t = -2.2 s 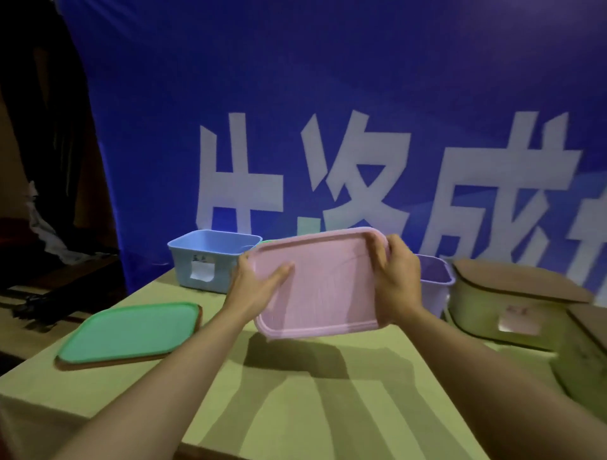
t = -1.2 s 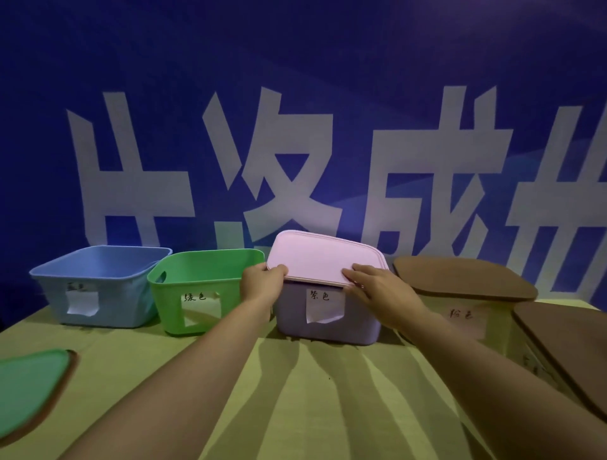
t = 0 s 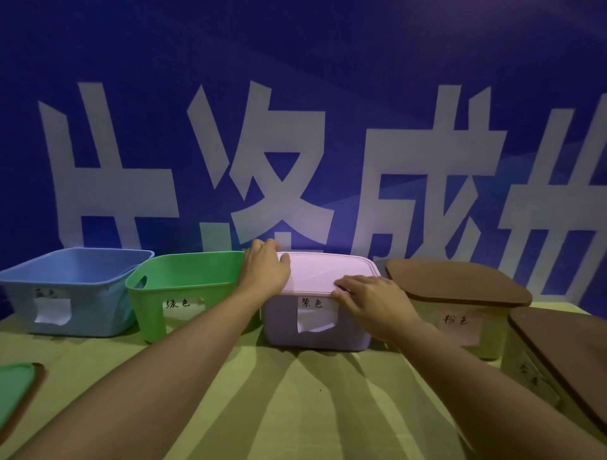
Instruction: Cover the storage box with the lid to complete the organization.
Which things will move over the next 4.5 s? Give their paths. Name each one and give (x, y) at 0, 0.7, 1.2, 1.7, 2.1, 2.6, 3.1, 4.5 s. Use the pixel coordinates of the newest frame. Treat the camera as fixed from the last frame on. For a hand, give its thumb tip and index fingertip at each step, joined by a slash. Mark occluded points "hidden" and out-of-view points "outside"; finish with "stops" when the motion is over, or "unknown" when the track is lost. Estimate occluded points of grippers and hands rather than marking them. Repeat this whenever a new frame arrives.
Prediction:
left hand: (285, 252)/(278, 244) (311, 261)/(303, 250) (263, 256)/(261, 258) (271, 260)/(267, 261) (271, 261)/(266, 261) (286, 261)/(285, 256) (285, 260)/(279, 270) (281, 295)/(273, 251)
right hand: (333, 292)/(334, 282) (321, 266)/(330, 256) (320, 266)/(330, 256) (323, 268)/(331, 257) (322, 268)/(331, 258) (322, 269)/(331, 257) (327, 267)/(336, 259) (309, 307)/(312, 266)

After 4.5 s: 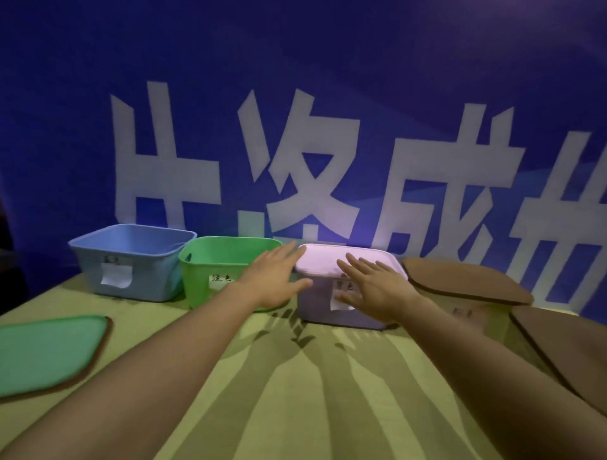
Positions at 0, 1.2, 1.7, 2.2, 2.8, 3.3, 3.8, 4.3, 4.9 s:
green plastic lid: (44, 354) (65, 355) (138, 285) (227, 260) (239, 240) (236, 252) (238, 252) (240, 255) (232, 252)
left hand: (312, 278)/(306, 240) outside (37, 296)/(33, 292) (170, 232)/(149, 213) (204, 234)/(182, 220) (205, 246)/(191, 241) (210, 244)/(209, 230) (224, 246)/(218, 235) (213, 229)/(208, 222)
right hand: (335, 290)/(338, 256) (21, 408)/(66, 378) (105, 295)/(142, 286) (259, 225)/(263, 232) (254, 236)/(276, 229) (251, 244)/(265, 254) (254, 243)/(270, 236) (252, 245)/(265, 242) (250, 237)/(263, 236)

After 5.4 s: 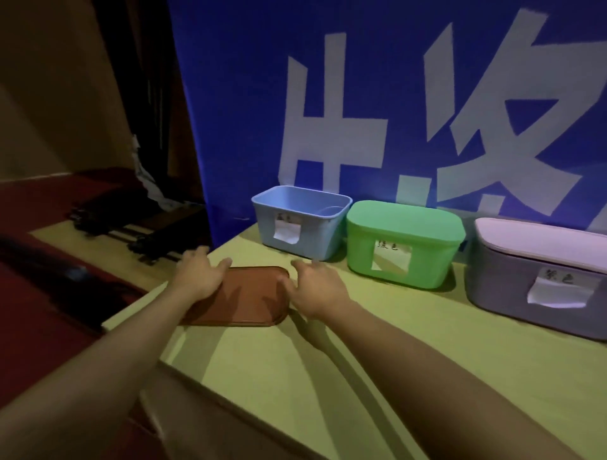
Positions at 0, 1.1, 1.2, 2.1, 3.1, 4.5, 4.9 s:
orange-brown plastic lid: (237, 296) (283, 203) (287, 200) (298, 199) (299, 200) (304, 202) (304, 204)
left hand: (228, 257)/(204, 251) (246, 200)/(239, 204) (256, 197)/(239, 197) (262, 191)/(259, 189) (261, 189)/(262, 188) (292, 193)/(290, 199) (287, 188)/(284, 194)
right hand: (279, 274)/(295, 267) (337, 161)/(335, 190) (337, 157)/(343, 179) (308, 198)/(332, 196) stops

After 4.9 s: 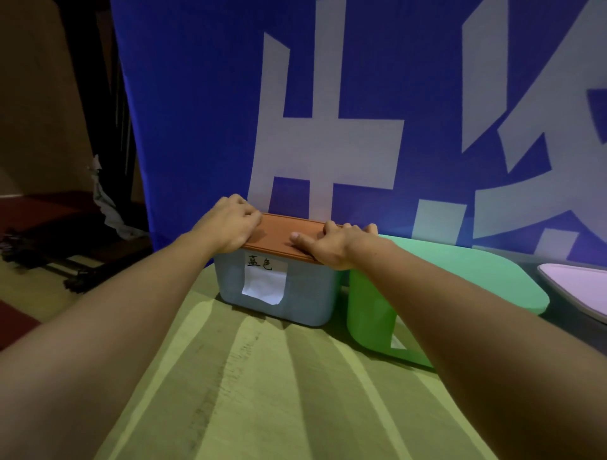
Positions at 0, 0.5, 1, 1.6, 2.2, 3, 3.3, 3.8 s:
pink plastic lid: (580, 286) (580, 286) (580, 286) (553, 295) (552, 294) (552, 295) (549, 293) (541, 294)
left hand: (259, 214)/(256, 222) (271, 193)/(261, 194) outside/(597, 258) outside outside outside outside outside
right hand: (290, 233)/(325, 227) (312, 213)/(335, 207) outside outside outside outside outside outside

